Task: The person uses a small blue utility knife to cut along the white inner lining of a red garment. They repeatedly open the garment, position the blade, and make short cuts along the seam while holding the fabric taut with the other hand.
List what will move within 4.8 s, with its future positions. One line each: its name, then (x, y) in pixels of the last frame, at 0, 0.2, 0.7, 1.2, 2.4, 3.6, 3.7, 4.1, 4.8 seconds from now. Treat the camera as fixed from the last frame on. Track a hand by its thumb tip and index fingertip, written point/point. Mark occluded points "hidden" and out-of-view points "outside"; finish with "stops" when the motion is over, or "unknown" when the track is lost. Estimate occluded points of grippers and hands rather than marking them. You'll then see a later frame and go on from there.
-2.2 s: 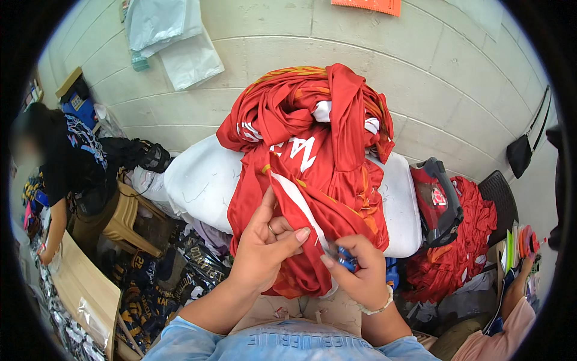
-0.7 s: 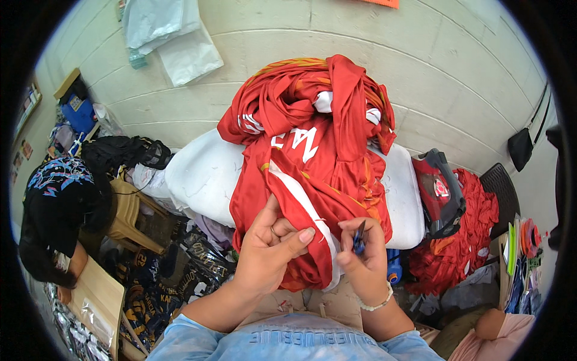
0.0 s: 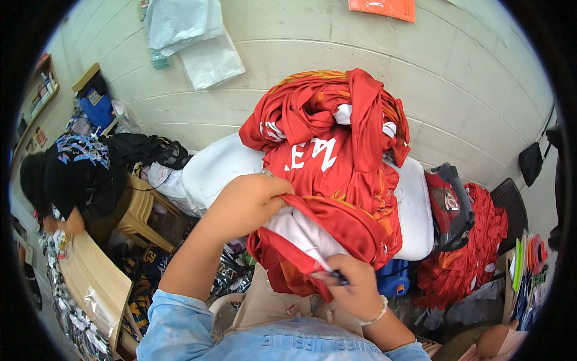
red jersey with white lining: (323, 215) (315, 217) (309, 217) (305, 219) (296, 235) (322, 236) (333, 232) (333, 229) (337, 224)
small blue thread snips: (337, 277) (401, 249) (373, 278) (365, 261) (418, 290) (459, 271) (455, 269) (447, 265) (417, 267)
left hand: (283, 205)/(288, 199) (233, 167)/(248, 166) (226, 186)/(245, 172) (224, 198)/(244, 186) (172, 146)/(179, 150) (188, 165)/(198, 172) (184, 157)/(199, 163) (179, 152)/(189, 160) (335, 229)/(333, 238)
right hand: (325, 278)/(327, 269) (367, 249)/(377, 247) (347, 283)/(348, 272) (343, 255)/(343, 248) (398, 295)/(400, 295) (447, 260)/(445, 266) (441, 258)/(439, 266) (427, 257)/(424, 269) (362, 273)/(368, 258)

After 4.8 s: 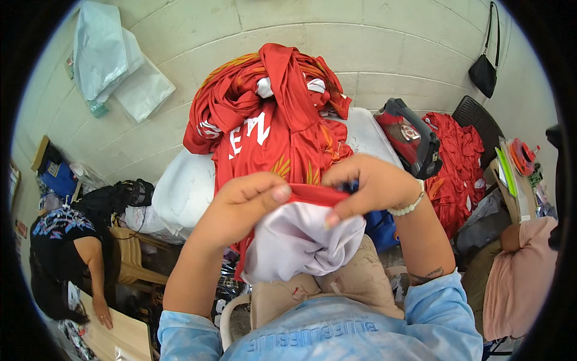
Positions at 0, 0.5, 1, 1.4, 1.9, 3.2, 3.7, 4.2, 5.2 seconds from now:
small blue thread snips: (390, 200) (371, 209) (291, 83) (343, 218) (342, 235) (318, 244) (323, 238) (318, 238) (332, 236)
left hand: (282, 189)/(287, 199) (216, 172)/(225, 180) (235, 173)/(256, 160) (255, 195)/(259, 166) (289, 230)/(259, 181) (290, 242)/(255, 188) (289, 234)/(253, 186) (284, 231)/(251, 186) (288, 227)/(255, 185)
right hand: (329, 222)/(332, 207) (358, 238)/(362, 226) (287, 79)/(286, 62) (312, 224)/(322, 214) (325, 245)/(334, 218) (308, 257)/(320, 238) (305, 253)/(315, 235) (305, 252)/(322, 230) (316, 243)/(327, 236)

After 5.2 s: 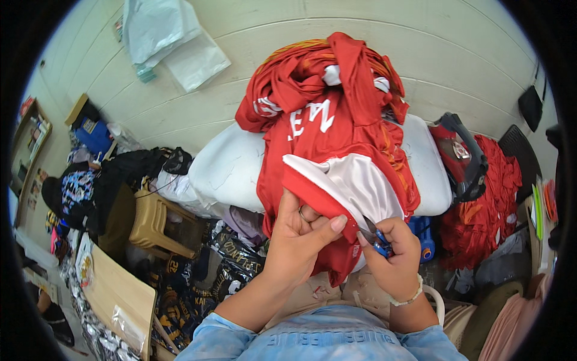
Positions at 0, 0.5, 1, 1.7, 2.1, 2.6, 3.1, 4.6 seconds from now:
small blue thread snips: (378, 239) (378, 234) (364, 237) (367, 235) (365, 234) (371, 239) (361, 236) (369, 257)
left hand: (340, 221)/(311, 171) (331, 214)/(303, 167) (332, 220)/(306, 172) (337, 228)/(313, 177) (342, 233)/(315, 179) (324, 214)/(305, 172) (330, 221)/(310, 175) (337, 219)/(312, 172)
right hand: (359, 244)/(373, 238) (362, 244)/(378, 231) (351, 246)/(367, 227) (354, 245)/(368, 229) (356, 245)/(368, 228) (357, 246)/(365, 235) (348, 248)/(367, 229) (359, 264)/(362, 252)

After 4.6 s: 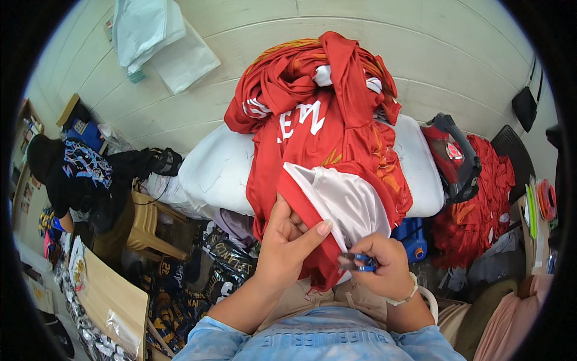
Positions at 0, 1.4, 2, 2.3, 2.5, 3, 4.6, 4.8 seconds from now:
small blue thread snips: (361, 262) (357, 241) (357, 238) (358, 247) (365, 245) (360, 237) stops
left hand: (328, 224)/(301, 176) (326, 229)/(305, 179) (327, 233)/(310, 184) (329, 226)/(298, 175) (322, 216)/(293, 172) (331, 227)/(304, 177) stops
right hand: (350, 268)/(354, 257) (343, 253)/(363, 234) (344, 250)/(360, 233) (342, 255)/(354, 246) (350, 253)/(360, 242) (348, 247)/(364, 229) stops

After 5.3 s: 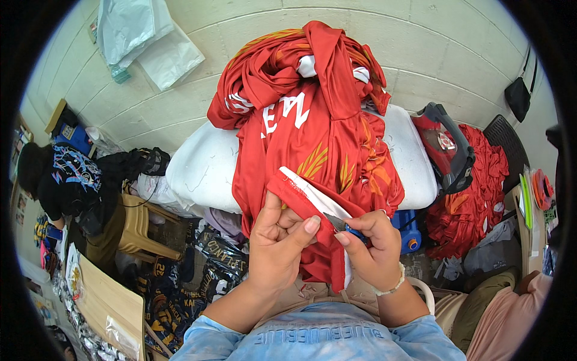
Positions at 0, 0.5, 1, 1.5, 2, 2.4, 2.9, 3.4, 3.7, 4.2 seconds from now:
red jersey with white lining: (311, 179) (311, 181) (311, 181) (310, 180) (309, 179) (310, 180) (298, 178) (296, 190) (296, 193) (300, 195)
small blue thread snips: (347, 230) (356, 243) (346, 233) (342, 234) (352, 230) (354, 226) hidden hidden hidden hidden
left hand: (314, 220)/(286, 173) (302, 211)/(275, 169) (310, 220)/(283, 173) (311, 223)/(286, 175) (313, 225)/(289, 178) (316, 228)/(292, 179) (271, 210)/(277, 202) (238, 232)/(248, 228) (275, 253)/(262, 267) (290, 324)/(291, 308)
right hand: (333, 242)/(348, 226) (341, 250)/(350, 238) (332, 249)/(350, 226) (328, 250)/(346, 227) (343, 241)/(350, 219) (353, 238)/(350, 214) (535, 289)/(518, 279) outside outside outside

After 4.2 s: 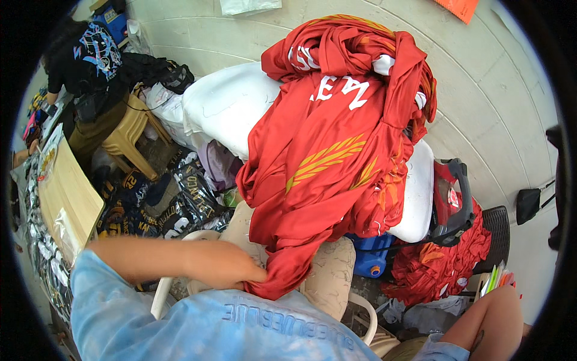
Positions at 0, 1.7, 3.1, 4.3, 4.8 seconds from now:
red jersey with white lining: (316, 171) (312, 152) (313, 163) stops
small blue thread snips: hidden hidden (341, 228) (290, 248) (287, 257)
left hand: (245, 291)/(253, 276) (231, 186)/(237, 191) (254, 231)/(265, 206) (255, 225)/(260, 222) (243, 218)/(240, 202)

